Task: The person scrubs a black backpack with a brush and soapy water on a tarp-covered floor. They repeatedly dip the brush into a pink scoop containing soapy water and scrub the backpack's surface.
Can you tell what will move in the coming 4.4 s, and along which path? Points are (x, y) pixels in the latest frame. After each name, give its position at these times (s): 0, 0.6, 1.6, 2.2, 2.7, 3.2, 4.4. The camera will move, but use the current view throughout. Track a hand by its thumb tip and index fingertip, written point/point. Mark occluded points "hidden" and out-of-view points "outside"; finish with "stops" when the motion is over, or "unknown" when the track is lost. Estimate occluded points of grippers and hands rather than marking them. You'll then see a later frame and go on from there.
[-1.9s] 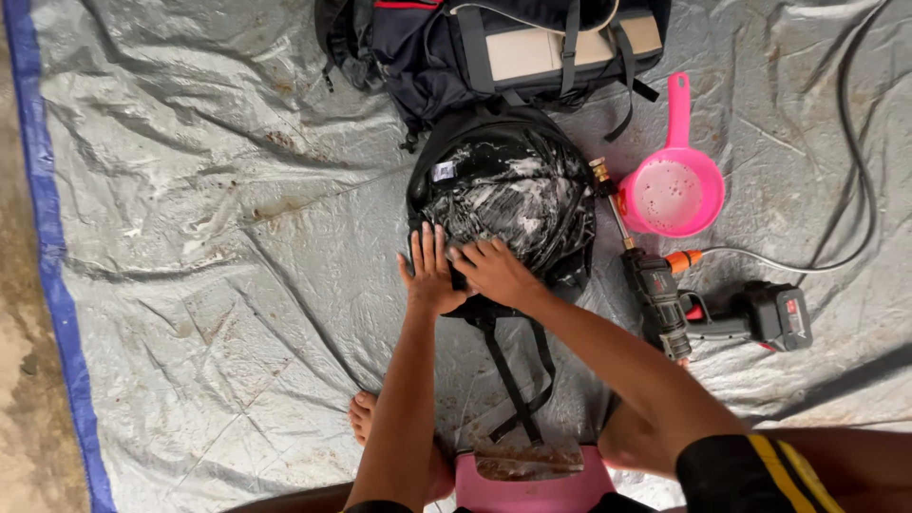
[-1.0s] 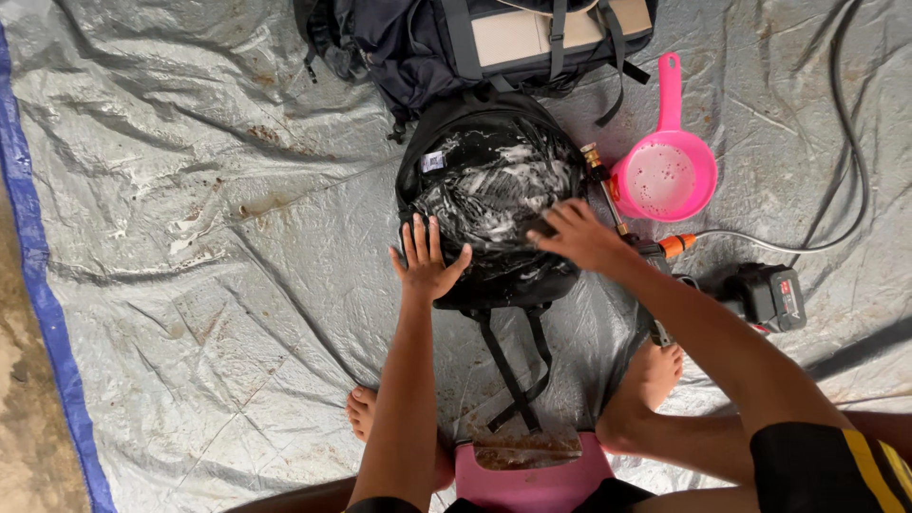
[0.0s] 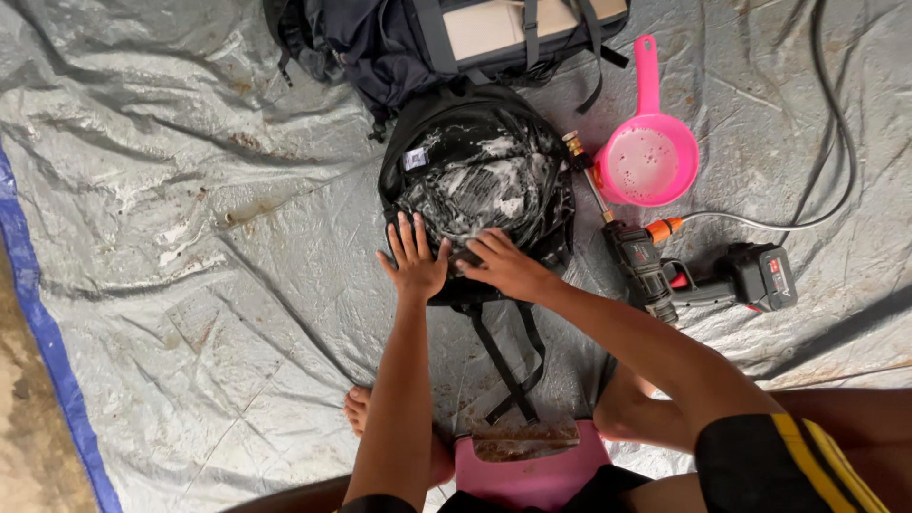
small dark scrub brush: (472, 256) (491, 246) (487, 228) (523, 196) (522, 176) (528, 194) (637, 140)
left hand: (456, 240)/(419, 212) (448, 247)/(418, 216) (448, 247)/(419, 216) (472, 239)/(465, 190) (512, 269)/(495, 219) (522, 275)/(497, 219) (588, 236)/(608, 189)
right hand: (475, 271)/(452, 267) (493, 265)/(475, 243) (497, 240)/(466, 214) (514, 213)/(506, 186) (518, 194)/(514, 167) (514, 206)/(516, 188) (614, 163)/(645, 149)

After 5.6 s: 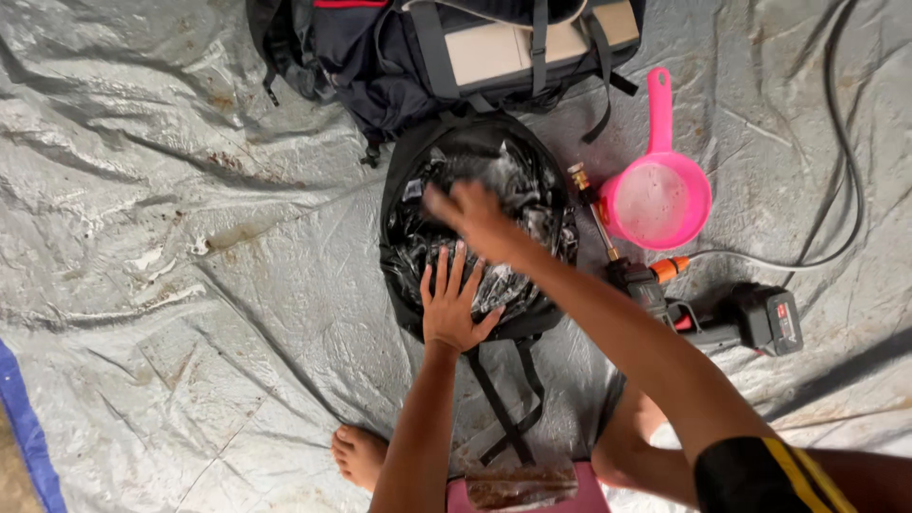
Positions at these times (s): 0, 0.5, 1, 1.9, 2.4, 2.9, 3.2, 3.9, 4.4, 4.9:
small dark scrub brush: (445, 202) (422, 238) (420, 229) (396, 227) (400, 226) (406, 222) (398, 215) (438, 171) (437, 167) (456, 147)
left hand: (510, 313)/(487, 263) (510, 315)/(488, 265) (510, 313)/(487, 263) (451, 276)/(386, 250) (448, 275)/(389, 248) stops
right hand: (425, 201)/(450, 229) (410, 189)/(446, 166) (401, 255)/(422, 229) (412, 227)/(375, 212) (394, 232)/(374, 210) (429, 256)/(384, 239) (398, 239)/(364, 226) (438, 189)/(413, 178) (433, 178)/(413, 159) (451, 177)/(429, 146)

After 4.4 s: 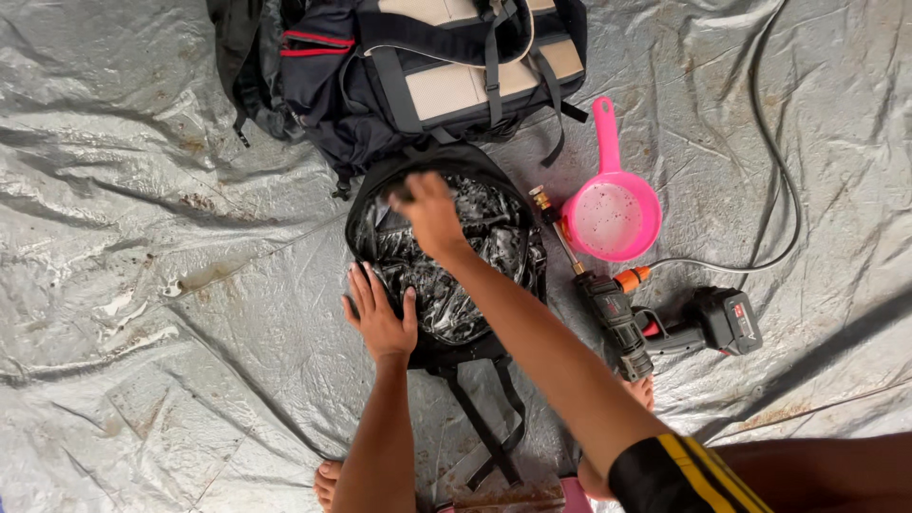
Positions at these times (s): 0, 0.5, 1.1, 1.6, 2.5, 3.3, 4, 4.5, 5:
small dark scrub brush: (403, 192) (420, 173) (408, 191) (407, 197) (465, 179) (411, 227) (470, 198) (424, 204) (399, 234)
left hand: (416, 295)/(368, 269) (415, 294)/(367, 268) (414, 295)/(364, 268) (409, 294)/(374, 266) (405, 301)/(392, 267) stops
right hand: (400, 203)/(380, 186) (417, 201)/(394, 173) (416, 231)/(393, 192) (395, 197)/(403, 217) (461, 215)/(458, 170) (427, 256)/(389, 227) (467, 226)/(447, 178) (413, 212)/(422, 213) (410, 257)/(389, 238)

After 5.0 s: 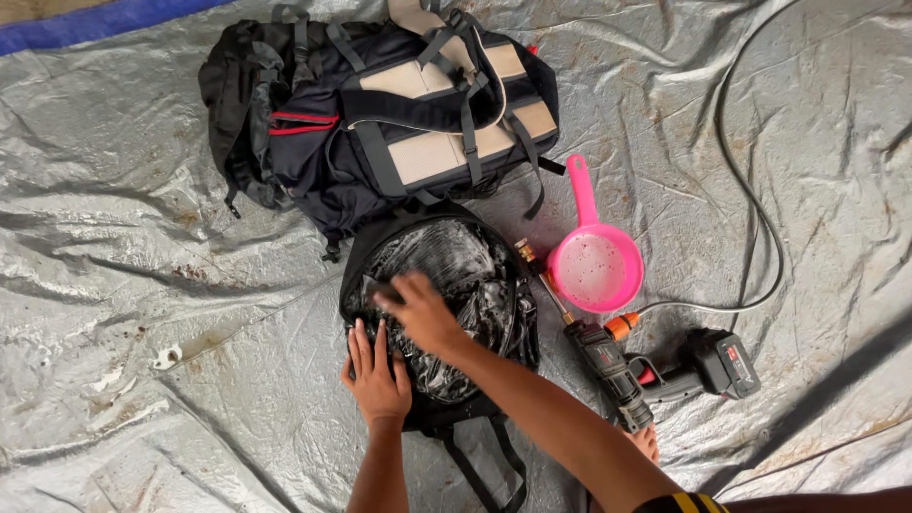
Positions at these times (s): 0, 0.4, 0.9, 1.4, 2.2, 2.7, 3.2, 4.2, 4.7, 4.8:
small dark scrub brush: (389, 295) (394, 263) (369, 262) (364, 261) (404, 295) (399, 291) (484, 236) (489, 240) (445, 253) (477, 239)
left hand: (397, 361)/(383, 330) (398, 357)/(385, 327) (397, 360)/(384, 327) (398, 358)/(375, 329) (395, 357)/(377, 328) (404, 365)/(389, 321) (465, 330)/(434, 287) (463, 334)/(437, 289) (438, 329)/(405, 301) (439, 329)/(411, 299)
right hand: (401, 317)/(379, 300) (398, 291)/(373, 256) (357, 275)/(342, 263) (358, 273)/(342, 262) (409, 315)/(398, 309) (409, 310)/(374, 293) (486, 272)/(474, 241) (480, 268)/(485, 237) (444, 268)/(434, 255) (483, 259)/(475, 239)

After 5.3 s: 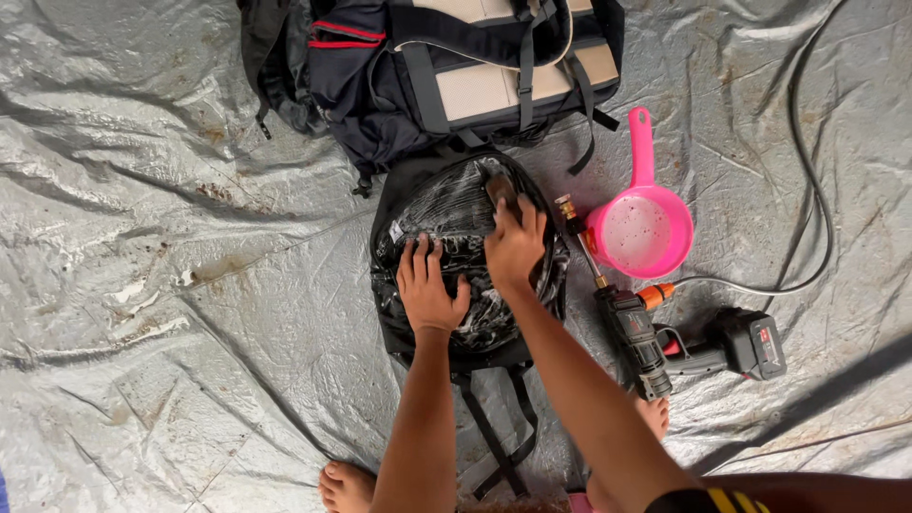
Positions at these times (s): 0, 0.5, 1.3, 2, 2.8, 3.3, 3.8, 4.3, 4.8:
small dark scrub brush: (503, 195) (392, 210) (446, 178) (439, 203) (449, 255) (423, 260) (419, 258) (399, 236) (499, 203)
left hand: (464, 280)/(443, 247) (474, 281)/(437, 241) (436, 293)/(397, 273) (441, 298)/(391, 276) (454, 292)/(401, 266) (463, 296)/(400, 266) stops
right hand: (503, 215)/(499, 208) (424, 190)/(419, 197) (431, 184)/(437, 180) (440, 226)/(449, 220) (457, 278)/(460, 268) (443, 272)/(450, 277) (438, 269)/(433, 271) (397, 237)/(387, 227) (508, 229)/(502, 233)

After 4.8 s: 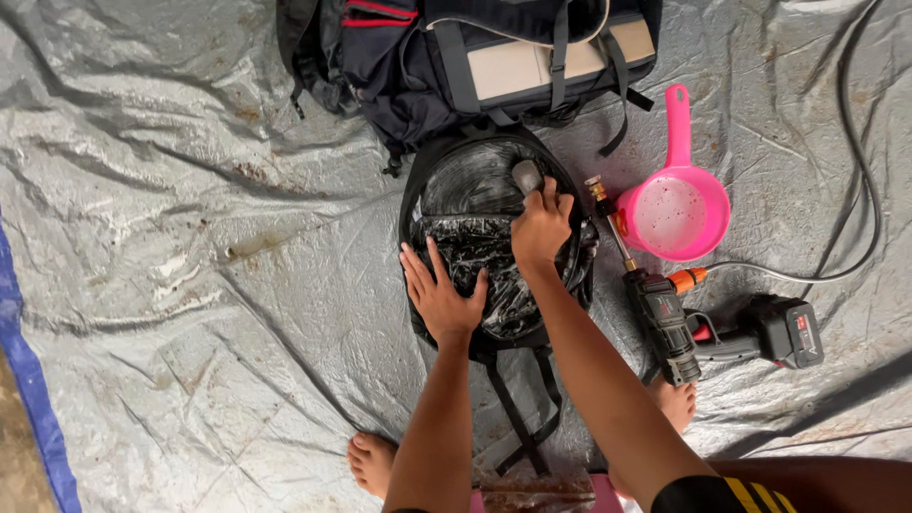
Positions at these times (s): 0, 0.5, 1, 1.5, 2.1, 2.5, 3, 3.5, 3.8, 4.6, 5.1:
small dark scrub brush: (529, 180) (519, 220) (520, 215) (507, 207) (643, 182) (656, 193) (659, 181) (471, 170) (454, 186) (460, 174) (474, 157)
small black backpack: (497, 239) (499, 265) (497, 261) (500, 258) (497, 262) (499, 259) (495, 258) (493, 259) (494, 261) (499, 264) (504, 258)
left hand: (487, 276)/(429, 245) (478, 291)/(432, 274) (510, 237)/(489, 191) (511, 248)/(487, 202) (535, 283)/(486, 204) (536, 282)/(487, 196) (532, 280)/(482, 198) (536, 286)/(511, 227) (532, 283)/(500, 218) (510, 281)/(449, 217) (495, 281)/(443, 251)
right hand: (537, 207)/(530, 210) (524, 238)/(526, 245) (523, 237)/(528, 219) (508, 231)/(514, 211) (626, 200)/(650, 191) (628, 210)/(663, 192) (636, 214)/(672, 191) (450, 160)/(462, 110) (459, 197)/(433, 158) (452, 179)/(433, 154) (472, 169)/(451, 145)

